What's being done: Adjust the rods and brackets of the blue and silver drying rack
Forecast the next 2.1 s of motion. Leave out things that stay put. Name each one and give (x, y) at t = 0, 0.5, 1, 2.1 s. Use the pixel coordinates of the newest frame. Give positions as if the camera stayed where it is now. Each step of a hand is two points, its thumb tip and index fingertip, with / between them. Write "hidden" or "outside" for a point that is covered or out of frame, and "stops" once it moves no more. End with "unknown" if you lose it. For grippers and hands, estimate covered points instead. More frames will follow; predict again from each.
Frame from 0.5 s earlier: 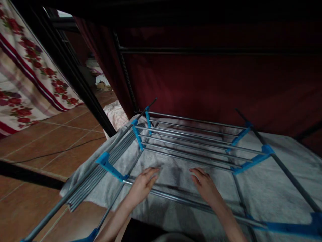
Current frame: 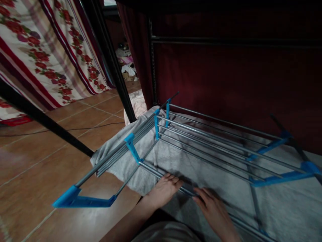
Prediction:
left hand: (177, 188)/(185, 185) (135, 169)/(132, 165) (141, 159)/(141, 157) (140, 169)/(141, 161)
right hand: (196, 198)/(193, 191) (197, 200)/(194, 194) (197, 200)/(194, 195) (186, 202)/(183, 192)

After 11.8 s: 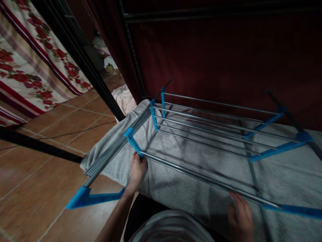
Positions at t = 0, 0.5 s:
right hand: (229, 206)/(229, 195) (211, 189)/(208, 184)

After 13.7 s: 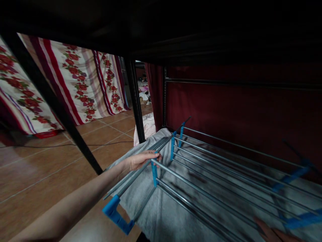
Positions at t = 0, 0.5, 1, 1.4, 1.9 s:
left hand: (160, 156)/(161, 160) (154, 165)/(159, 160) (157, 165)/(159, 161) (158, 161)/(160, 160) (157, 159)/(160, 159)

